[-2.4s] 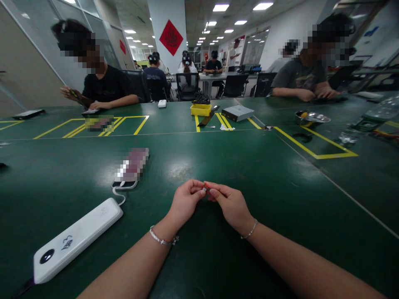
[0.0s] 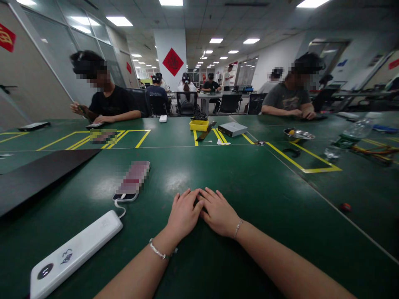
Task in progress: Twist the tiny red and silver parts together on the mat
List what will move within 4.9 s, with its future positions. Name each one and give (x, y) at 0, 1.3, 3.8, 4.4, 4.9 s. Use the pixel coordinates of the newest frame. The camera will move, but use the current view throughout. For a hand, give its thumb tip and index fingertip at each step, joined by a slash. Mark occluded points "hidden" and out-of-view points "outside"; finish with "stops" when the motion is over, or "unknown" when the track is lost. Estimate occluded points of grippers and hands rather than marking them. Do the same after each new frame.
tiny red plastic part: (347, 206) (347, 206) hidden (211, 196) (207, 197)
tiny silver metal part: (344, 208) hidden hidden (205, 198) (205, 199)
left hand: (200, 202)/(200, 190) (200, 202)/(202, 195) (200, 197)/(203, 195) (205, 201)/(204, 200) (206, 203)/(203, 202)
right hand: (198, 212)/(194, 196) (313, 184)/(316, 182) (328, 189)/(326, 186) (213, 198)/(214, 193) (211, 197)/(210, 195)

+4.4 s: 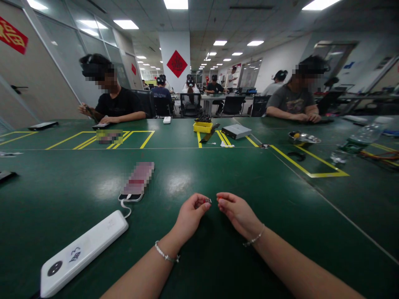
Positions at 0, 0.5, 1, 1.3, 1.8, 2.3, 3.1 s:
tiny red plastic part: (218, 200) (214, 200) (210, 200) (233, 165) (219, 177) (210, 182) (208, 188)
tiny silver metal part: (209, 201) (209, 202) (208, 203) (204, 198) (206, 192) (208, 187) (208, 193)
left hand: (210, 204)/(209, 203) (211, 206)/(207, 204) (211, 206)/(208, 206) (205, 199)/(203, 201) (205, 194)/(203, 196) (207, 190)/(206, 190) (209, 190)/(208, 191)
right hand: (218, 201)/(218, 196) (216, 200)/(214, 198) (212, 201)/(212, 197) (234, 166)/(234, 166) (220, 177)/(218, 175) (210, 187)/(208, 184) (212, 191)/(206, 184)

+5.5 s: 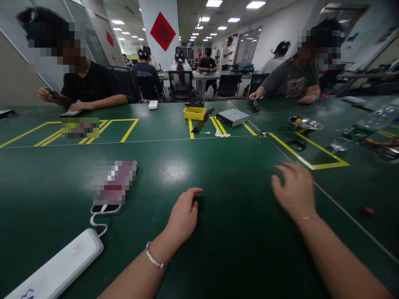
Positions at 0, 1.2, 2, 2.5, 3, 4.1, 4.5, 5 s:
tiny red plastic part: (369, 210) (369, 210) (369, 210) (369, 210) (369, 210) (205, 190) (208, 190) (204, 193)
tiny silver metal part: (367, 213) hidden hidden hidden hidden (202, 193) stops
left hand: (194, 203)/(202, 192) (201, 204)/(205, 194) (203, 205)/(207, 196) (206, 200)/(208, 194) (200, 191)/(199, 191) (203, 199)/(201, 192) stops
right hand: (275, 179)/(276, 168) (346, 199)/(363, 202) (345, 205)/(347, 204) (245, 184)/(238, 179) (251, 179)/(251, 168) (211, 188)/(210, 184) (211, 187)/(210, 183) (209, 193)/(208, 188)

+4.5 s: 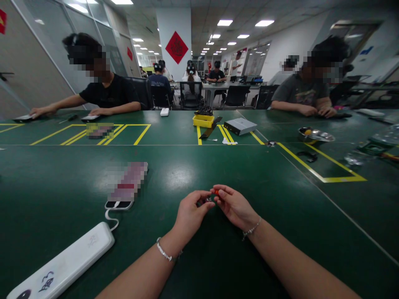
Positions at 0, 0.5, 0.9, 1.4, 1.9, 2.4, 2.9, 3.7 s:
tiny red plastic part: (216, 192) (212, 195) (210, 197) (208, 196) (206, 196) (206, 196) (206, 197) hidden
left hand: (212, 204)/(212, 196) (210, 204)/(209, 199) (208, 203)/(207, 201) (208, 201)/(206, 200) (205, 201)/(203, 199) (203, 201)/(204, 199) (202, 202)/(203, 198) (206, 199)/(207, 194)
right hand: (218, 191)/(216, 188) (215, 197)/(214, 192) (213, 196)/(210, 194) (214, 198)/(206, 196) (211, 199)/(204, 197) (209, 200)/(207, 196) (207, 202)/(209, 199) (326, 195)/(332, 201)

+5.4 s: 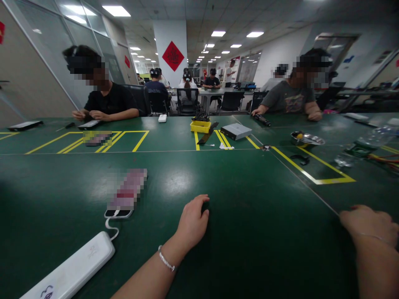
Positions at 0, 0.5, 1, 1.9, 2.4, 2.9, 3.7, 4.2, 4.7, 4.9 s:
tiny red plastic part: hidden hidden hidden hidden hidden hidden (220, 203) (218, 204) (213, 206) (211, 206)
tiny silver metal part: hidden hidden hidden (207, 202) (211, 203) (212, 205) (210, 206) (213, 209) (210, 208) (208, 208)

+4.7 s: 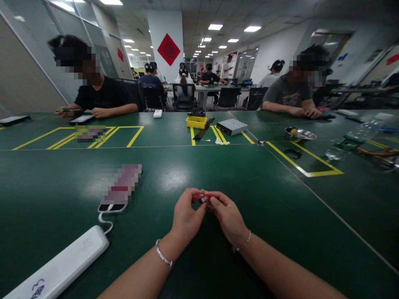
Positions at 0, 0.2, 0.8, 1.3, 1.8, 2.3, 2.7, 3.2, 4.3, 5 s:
tiny red plastic part: (207, 197) (205, 197) (205, 198) (214, 191) (266, 198) (314, 205) (351, 210) stops
tiny silver metal part: (203, 199) (201, 199) (201, 199) (211, 196) (263, 201) (312, 207) (348, 211) (348, 211) hidden hidden
left hand: (204, 202)/(202, 195) (201, 201)/(199, 196) (201, 201)/(198, 195) (210, 210)/(212, 191) (211, 211)/(210, 187) (205, 205)/(203, 187) (204, 205)/(204, 188) (204, 206)/(206, 189) (204, 206)/(207, 193) (205, 206)/(208, 194)
right hand: (211, 198)/(207, 195) (210, 201)/(204, 194) (210, 201)/(205, 193) (216, 195)/(213, 190) (241, 181)/(240, 179) (333, 203)/(337, 203) (295, 178)/(295, 171) (234, 188)/(231, 178) (336, 207)/(346, 208) unknown

